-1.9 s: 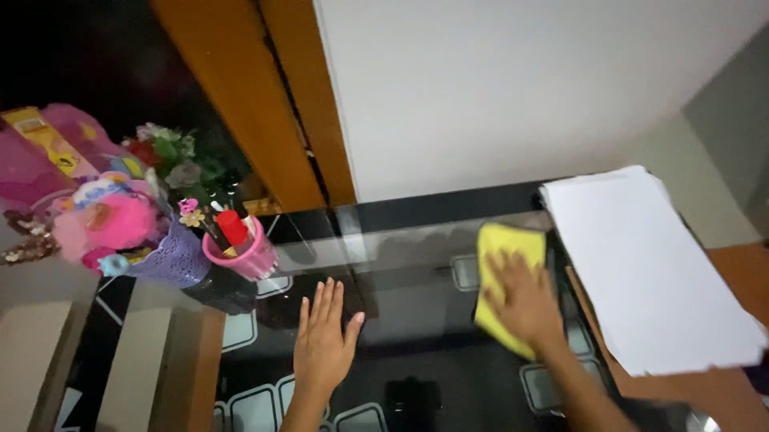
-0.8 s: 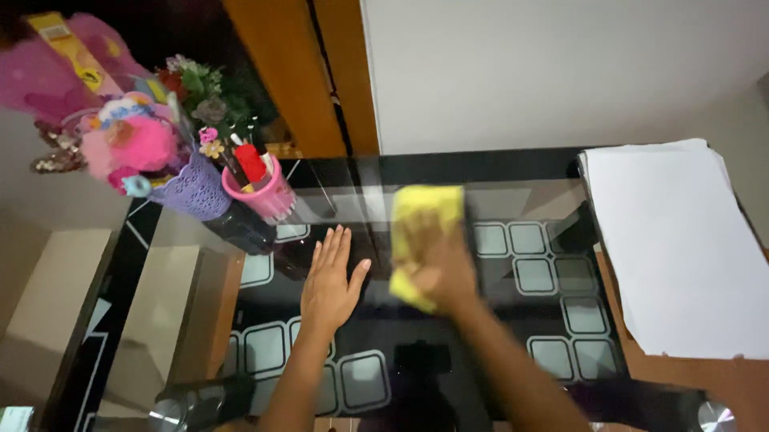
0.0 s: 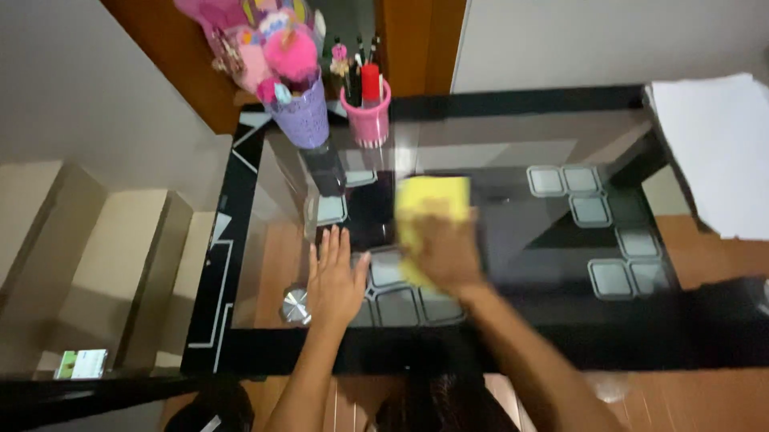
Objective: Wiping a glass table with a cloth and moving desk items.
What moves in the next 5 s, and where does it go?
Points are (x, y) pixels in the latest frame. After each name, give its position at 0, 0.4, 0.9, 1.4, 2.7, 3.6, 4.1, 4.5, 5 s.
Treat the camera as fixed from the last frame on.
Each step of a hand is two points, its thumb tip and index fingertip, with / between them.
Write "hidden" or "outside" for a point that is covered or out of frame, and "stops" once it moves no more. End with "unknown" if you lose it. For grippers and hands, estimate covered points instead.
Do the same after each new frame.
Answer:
yellow cleaning cloth: (433, 228) (578, 314) (403, 317) (569, 255) (579, 291) (608, 165) (474, 181) (583, 101) (544, 200)
left hand: (366, 258)/(342, 230) (371, 263)/(346, 235) (370, 262)/(346, 233) (372, 260)/(347, 233) (376, 261)/(348, 228) (451, 180)/(426, 154) (452, 175)/(426, 147) stops
right hand: (413, 246)/(425, 219) (564, 312)/(566, 283) (385, 332)/(388, 291) (538, 254)/(561, 233) (557, 289)/(565, 257) (579, 166)/(590, 137) (471, 191)/(456, 164) (556, 107)/(569, 82) (539, 211)/(532, 188)

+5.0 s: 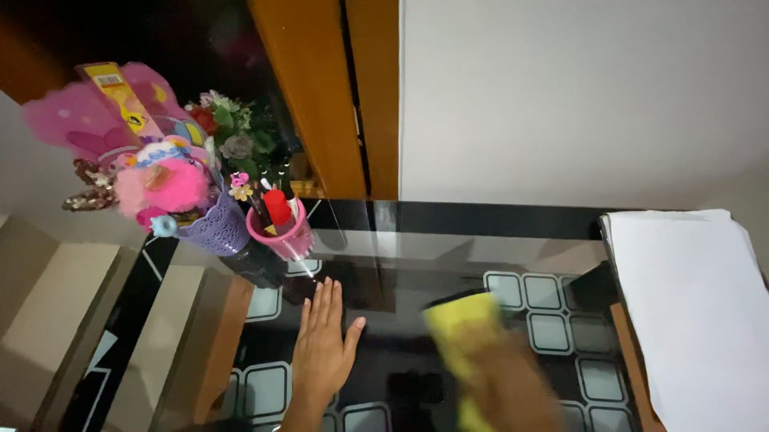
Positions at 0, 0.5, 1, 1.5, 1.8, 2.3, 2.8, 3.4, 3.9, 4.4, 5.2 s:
yellow cleaning cloth: (471, 350) (385, 274) (513, 327) (193, 429) (250, 340) outside (342, 349) outside outside (430, 330) (433, 285)
left hand: (360, 318)/(333, 280) (354, 318)/(326, 281) (251, 354)/(234, 319) (128, 384)/(110, 348) (114, 383)/(105, 345) (125, 381)/(118, 341) (183, 387)/(175, 344) (201, 385)/(188, 339) (336, 371)/(324, 324) (373, 375)/(356, 335) (375, 374)/(348, 328)
right hand: (463, 365)/(461, 331) (370, 288)/(375, 249) (472, 330)/(486, 294) outside/(188, 409) (224, 353)/(235, 314) outside (323, 356)/(349, 330) (442, 423)/(474, 395) outside (415, 347)/(427, 315) (419, 305)/(421, 271)

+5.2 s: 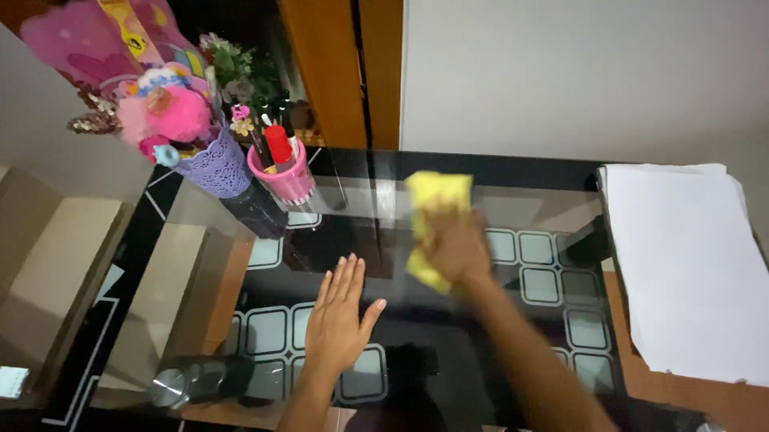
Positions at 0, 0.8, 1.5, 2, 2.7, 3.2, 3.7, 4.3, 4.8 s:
yellow cleaning cloth: (439, 226) (377, 224) (442, 243) (552, 384) (453, 429) (310, 378) (539, 417) outside (303, 413)
left hand: (382, 300)/(357, 259) (380, 299)/(349, 253) (378, 297)/(352, 254) (349, 313)/(336, 281) (282, 353)/(265, 311) (284, 355)/(270, 313) stops
right hand: (424, 245)/(427, 213) (366, 237)/(366, 208) (425, 253)/(438, 234) (522, 384)/(529, 339) (431, 427)/(449, 407) (303, 393)/(317, 359) (502, 388)/(547, 377) (487, 431)/(523, 401) (289, 424)/(300, 376)

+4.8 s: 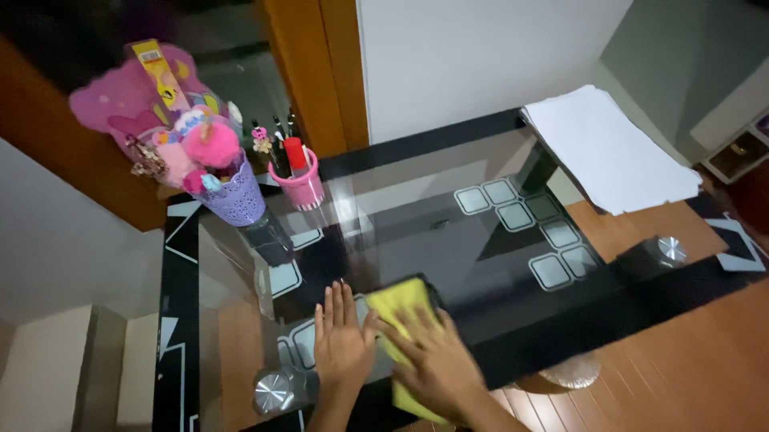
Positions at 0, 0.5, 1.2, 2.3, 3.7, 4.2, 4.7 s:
yellow cleaning cloth: (411, 342) (476, 190) (476, 128) (408, 258) (184, 295) (385, 282) (329, 374)
left hand: (375, 313)/(342, 286) (375, 300)/(343, 279) (396, 235)/(365, 216) (377, 225)/(356, 215) (195, 361)/(153, 343) (211, 370)/(178, 349) (290, 307)/(262, 283)
right hand: (402, 359)/(396, 314) (456, 197)/(467, 171) (456, 139)/(462, 121) (400, 273)/(390, 239) (174, 319)/(172, 289) (366, 297)/(363, 274) (311, 389)/(310, 351)

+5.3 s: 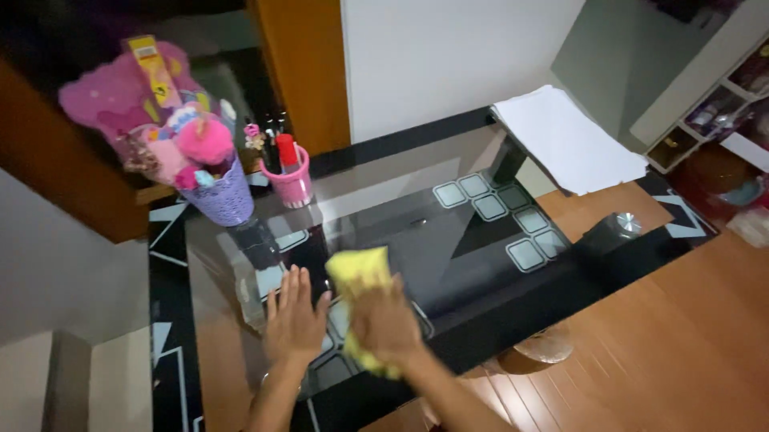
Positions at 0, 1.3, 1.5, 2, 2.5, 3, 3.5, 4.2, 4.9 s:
yellow cleaning cloth: (367, 306) outside (461, 59) (627, 60) (604, 185) (639, 106) (623, 132) stops
stack of white papers: (567, 139) (567, 139) (567, 139) (567, 139) (567, 139) (567, 139) (569, 147) (540, 138) (403, 189)
left hand: (328, 295)/(301, 268) (393, 205)/(364, 189) (390, 210)/(361, 190) (402, 206)/(373, 186) (433, 227)/(413, 206) (486, 176)/(463, 169) (552, 145)/(536, 160) (528, 164)/(502, 143) (379, 219)/(343, 199)
right hand: (366, 317)/(368, 295) (453, 129)/(457, 109) (391, 155)/(389, 141) (504, 197)/(499, 172) (513, 277)/(497, 244) (492, 186)/(487, 171) (607, 150)/(615, 138) (568, 145)/(563, 133) (436, 202)/(447, 161)

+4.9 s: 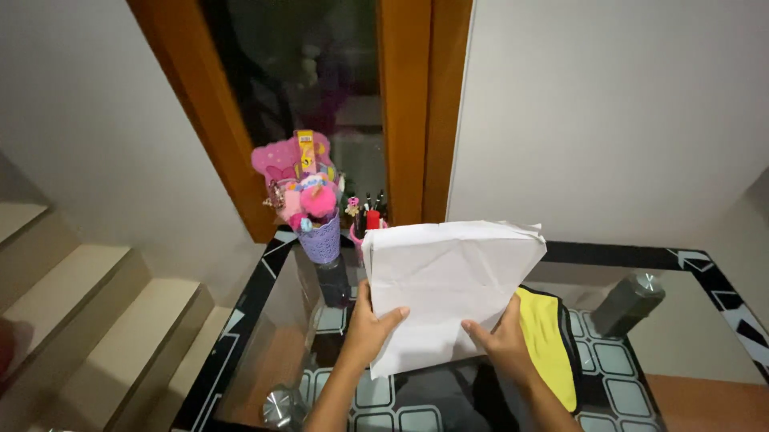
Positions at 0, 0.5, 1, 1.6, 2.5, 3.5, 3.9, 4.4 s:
stack of white papers: (445, 294) (443, 281) (443, 287) (438, 267) (428, 311) (441, 283) (449, 279) (437, 270)
left hand: (405, 310)/(385, 280) (400, 286)/(387, 258) (405, 291)/(397, 273) (404, 267)/(393, 253) (401, 276)/(393, 258) (383, 259)/(389, 253) (381, 260)/(391, 253) (402, 267)/(396, 254)
right hand: (466, 320)/(498, 286) (468, 310)/(503, 287) (465, 315)/(492, 287) (501, 268)/(516, 249) (469, 257)/(478, 209) (497, 261)/(514, 254) (510, 252)/(516, 241) (466, 283)/(478, 255)

